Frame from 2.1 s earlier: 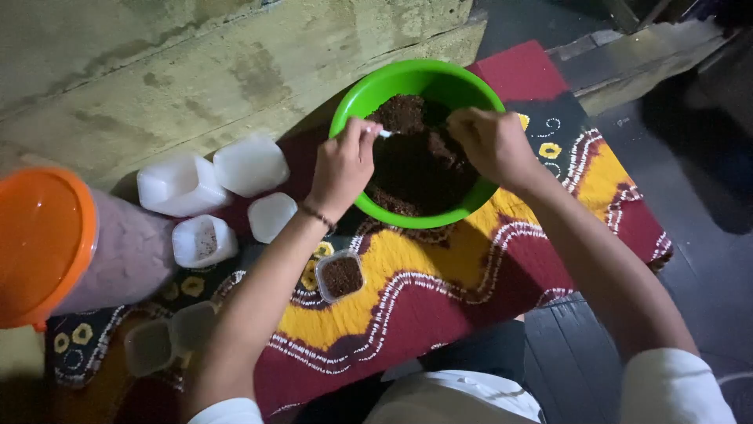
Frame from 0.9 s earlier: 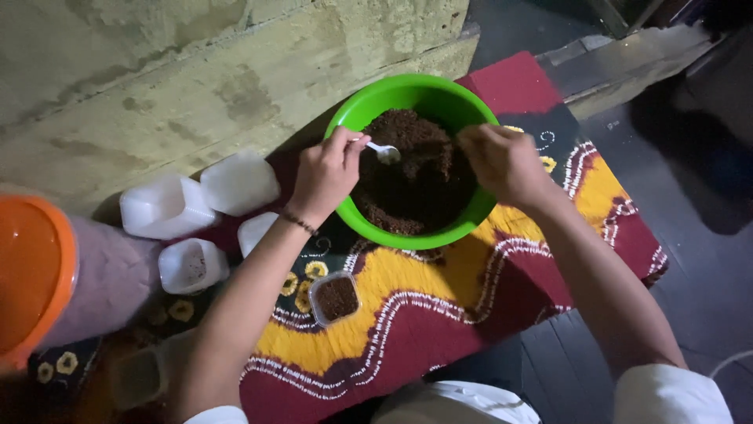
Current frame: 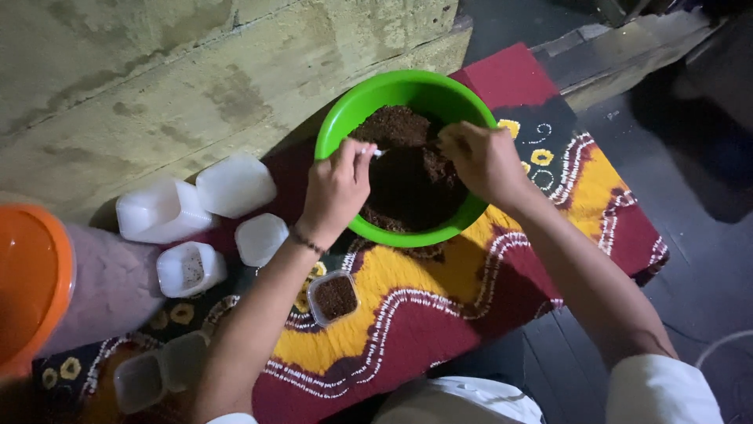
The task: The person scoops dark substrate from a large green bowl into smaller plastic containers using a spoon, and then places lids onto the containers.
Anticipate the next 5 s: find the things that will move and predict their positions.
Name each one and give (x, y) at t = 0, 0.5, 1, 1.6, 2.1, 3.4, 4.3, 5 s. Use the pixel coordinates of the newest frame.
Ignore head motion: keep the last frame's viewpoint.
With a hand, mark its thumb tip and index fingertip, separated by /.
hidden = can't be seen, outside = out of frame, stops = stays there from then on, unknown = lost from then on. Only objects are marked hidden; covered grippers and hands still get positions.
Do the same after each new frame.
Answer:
small clear plastic container with substrate: (333, 299) (333, 299) (333, 299) (334, 299) (336, 293) (358, 218) (382, 190) (323, 241)
metal spoon: hidden (447, 179) (454, 181) (445, 168) (438, 158) (478, 149) (433, 159) (351, 249)
shiny metal fork: (376, 153) (370, 173) (356, 179) stops
left hand: (371, 151)/(369, 154) (368, 197)/(363, 187) (306, 231)/(308, 230) (345, 334)/(304, 288) (347, 322)/(304, 274) (377, 251)/(312, 203) (388, 224)/(342, 175) (337, 273)/(268, 229)
right hand: (442, 141)/(440, 140) (463, 195)/(446, 188) (463, 188)/(458, 187) (410, 216)/(407, 217) (456, 157)/(455, 165) (495, 134)/(495, 140) (453, 145)/(451, 145) (379, 250)/(385, 269)

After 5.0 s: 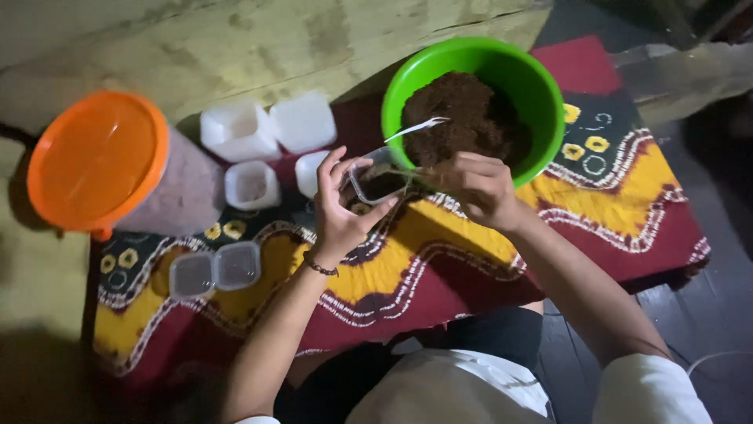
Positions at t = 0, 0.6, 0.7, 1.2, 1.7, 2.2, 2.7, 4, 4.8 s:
small clear plastic container with substrate: (379, 178) (332, 212) (332, 212) (370, 257) (363, 244) (363, 225) (363, 224) (363, 229) (363, 233)
metal spoon: (414, 174) (359, 207) (359, 208) (402, 235) (386, 225) (389, 202) (387, 210) stops
left hand: (393, 201)/(340, 147) (352, 236)/(293, 189) (353, 237)/(294, 191) (386, 276)/(350, 237) (377, 262)/(349, 217) (376, 249)/(350, 205) (377, 251)/(355, 206) (367, 254)/(343, 202) (377, 272)/(361, 211)
right hand: (440, 179)/(442, 199) (390, 210)/(374, 220) (394, 210)/(378, 218) (427, 218)/(422, 227) (407, 216)/(395, 240) (402, 191)/(396, 191) (399, 200)/(391, 199) (408, 193)/(402, 192) (409, 194)/(400, 189)

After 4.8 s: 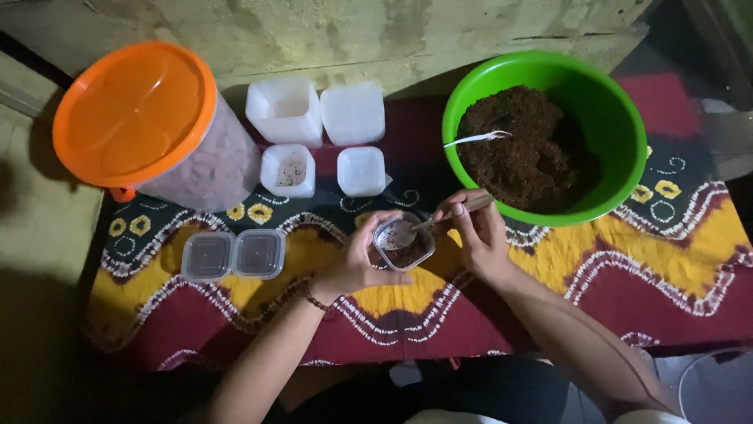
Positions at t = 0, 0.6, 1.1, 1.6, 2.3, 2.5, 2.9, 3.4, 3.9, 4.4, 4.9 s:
small clear plastic container with substrate: (402, 241) (398, 239) (399, 237) (396, 237) (393, 226) stops
metal spoon: (438, 219) (429, 222) (441, 217) (432, 230) (429, 229) (434, 226) (431, 227) (424, 240) (430, 239) (427, 240) (430, 233)
left hand: (412, 286)/(404, 217) (399, 265)/(398, 210) (399, 266)/(399, 209) (402, 268)/(397, 212) (401, 255)/(386, 201) (403, 256)/(386, 203) (405, 256)/(385, 207) (404, 243)/(372, 215) (422, 239)/(380, 217) (415, 240)/(376, 213) (401, 248)/(380, 208)
right hand: (462, 207)/(453, 200) (459, 212)/(454, 207) (473, 204)/(466, 199) (452, 221)/(446, 216) (442, 232)/(444, 234) (457, 228)/(456, 229) (441, 226)/(445, 233) (433, 268)/(428, 253) (441, 266)/(441, 258) (431, 261)/(431, 254) (442, 240)/(446, 245)

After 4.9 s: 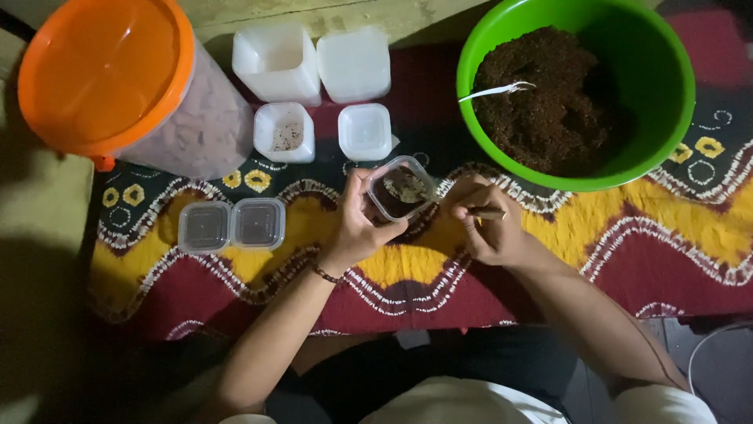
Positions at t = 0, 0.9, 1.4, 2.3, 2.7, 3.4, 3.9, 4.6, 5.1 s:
small clear plastic container with substrate: (400, 190) (408, 202) (409, 206) (410, 207) (413, 208) (410, 219) (409, 224) (401, 193) (408, 193)
metal spoon: (442, 201) (461, 199) (455, 204) (461, 200) (461, 197) (454, 204) (453, 206) (471, 184) (458, 193)
left hand: (410, 218)/(386, 174) (412, 238)/(404, 167) (413, 242)/(412, 173) (399, 234)/(402, 187) (399, 227)/(406, 182) (381, 221)/(410, 190) (382, 226)/(411, 196) (405, 225)/(391, 168) (412, 224)/(392, 166)
right hand: (455, 209)/(459, 214) (485, 199)/(483, 205) (468, 204)/(472, 213) (488, 185)/(488, 192) (487, 180)/(486, 188) (475, 181)/(472, 187) (478, 180)/(471, 182) (493, 181)/(496, 185) (461, 194)/(466, 200)

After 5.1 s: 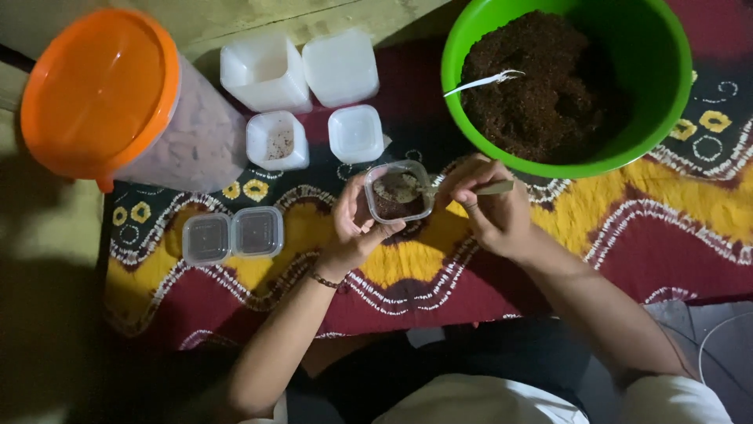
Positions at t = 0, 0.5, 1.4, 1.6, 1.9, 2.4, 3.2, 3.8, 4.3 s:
small clear plastic container with substrate: (398, 193) (394, 188) (402, 195) (415, 189) (495, 136) (570, 52) (571, 35) (551, 30) (527, 9)
metal spoon: (445, 190) (435, 205) (457, 190) (506, 175) (626, 121) (688, 25) (654, 9) (649, 18) (664, 9)
left hand: (404, 224)/(381, 167) (410, 220)/(371, 181) (418, 234)/(385, 179) (429, 222)/(395, 172) (517, 178)/(478, 118) (578, 95)/(549, 37) (572, 74)/(552, 17) (553, 69)/(532, 17) (534, 43)/outside
right hand: (448, 191)/(454, 196) (439, 225)/(440, 219) (469, 186)/(466, 184) (531, 167)/(525, 158) (681, 98)/(674, 93) outside outside outside/(698, 1) outside/(689, 6)

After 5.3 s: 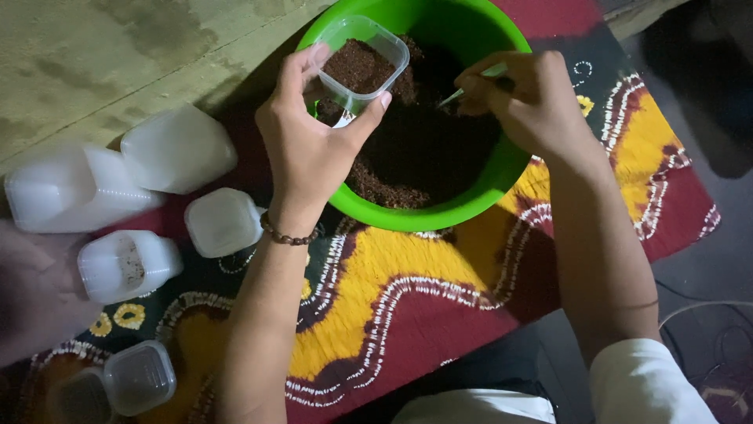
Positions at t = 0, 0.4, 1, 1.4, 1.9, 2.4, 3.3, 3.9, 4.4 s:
small clear plastic container with substrate: (359, 61) (359, 61) (354, 54) (356, 55) (354, 54) (363, 65) (371, 82) (415, 103) (414, 98)
metal spoon: (456, 94) (462, 97) (468, 88) (446, 110) (457, 101) (468, 93) (504, 66) (494, 59) (483, 54)
left hand: (383, 96)/(330, 51) (382, 97)/(328, 50) (377, 92)/(320, 44) (380, 93)/(322, 43) (379, 92)/(322, 43) (386, 107)/(334, 51) (390, 120)/(345, 74) (429, 143)/(395, 92) (429, 137)/(400, 100)
right hand: (458, 85)/(458, 87) (471, 71)/(473, 71) (536, 93)/(505, 90) (472, 90)/(461, 98) (509, 50)/(505, 50) (487, 66)/(488, 62) (532, 22)/(538, 31) (530, 16)/(536, 24) (527, 42)/(539, 39)

